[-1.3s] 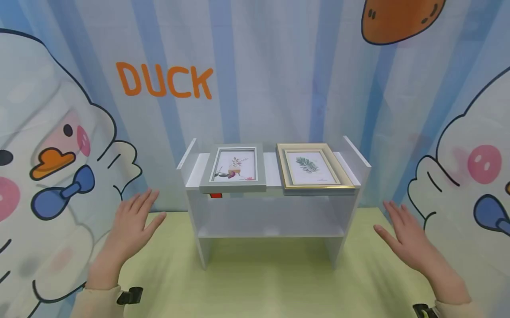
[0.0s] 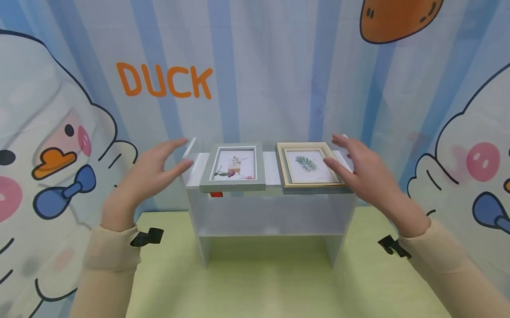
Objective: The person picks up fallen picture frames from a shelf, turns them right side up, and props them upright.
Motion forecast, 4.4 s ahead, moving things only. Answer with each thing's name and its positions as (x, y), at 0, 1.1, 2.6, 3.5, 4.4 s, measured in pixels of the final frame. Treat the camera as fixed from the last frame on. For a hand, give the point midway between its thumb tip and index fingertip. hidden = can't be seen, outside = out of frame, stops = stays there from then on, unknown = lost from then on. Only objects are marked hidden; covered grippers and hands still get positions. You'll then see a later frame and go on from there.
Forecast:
gray picture frame with flower print: (235, 166) (235, 166) (236, 161) (236, 140) (234, 134)
left hand: (196, 153) (218, 164) (214, 155) (213, 141) (215, 142)
right hand: (321, 150) (264, 156) (264, 157) (262, 142) (262, 139)

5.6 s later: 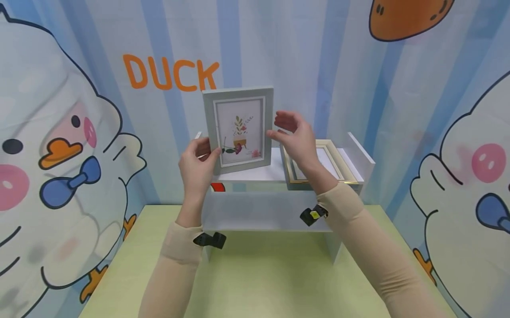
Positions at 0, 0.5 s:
right hand: (271, 125) (271, 114)

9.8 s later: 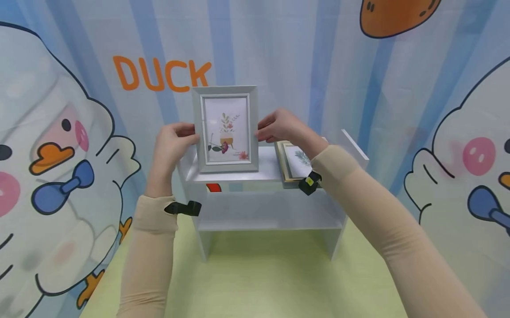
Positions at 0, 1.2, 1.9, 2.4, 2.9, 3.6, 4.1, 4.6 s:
gold picture frame with leaf print: (308, 163) (308, 163) (308, 163) (312, 162) (309, 158) (307, 156) (305, 146) (307, 136)
left hand: (202, 133) (245, 142) (285, 165) (286, 165) (283, 164) (278, 160) (276, 154) (276, 150)
right hand: (254, 134) (309, 139) (326, 158) (326, 155) (327, 153) (326, 153) (325, 148) (329, 138)

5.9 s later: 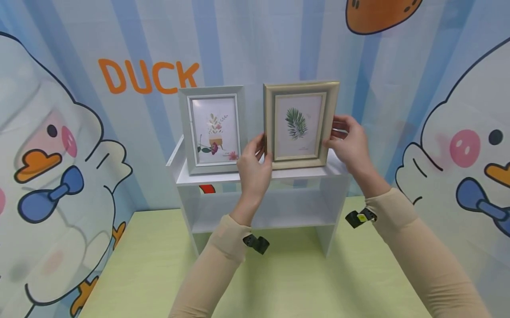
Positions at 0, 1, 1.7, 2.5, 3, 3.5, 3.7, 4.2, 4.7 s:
left hand: (266, 144) (266, 146) (269, 148) (276, 151) (281, 152) (285, 153) (287, 153) (291, 154) (298, 155)
right hand: (321, 132) (321, 134) (322, 129) (323, 111) (316, 99) (302, 99) (298, 102) stops

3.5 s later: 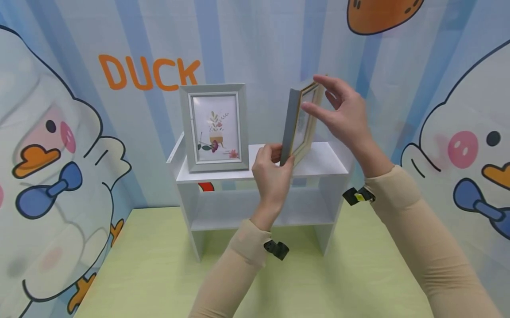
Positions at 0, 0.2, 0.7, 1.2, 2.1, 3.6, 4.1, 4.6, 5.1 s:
left hand: (286, 152) (287, 152) (291, 153) (298, 154) (304, 156) (288, 161) (273, 159) (268, 160) (268, 160)
right hand: (303, 98) (300, 101) (298, 100) (298, 100) (306, 101) (305, 101) (295, 103) (289, 105) (287, 106)

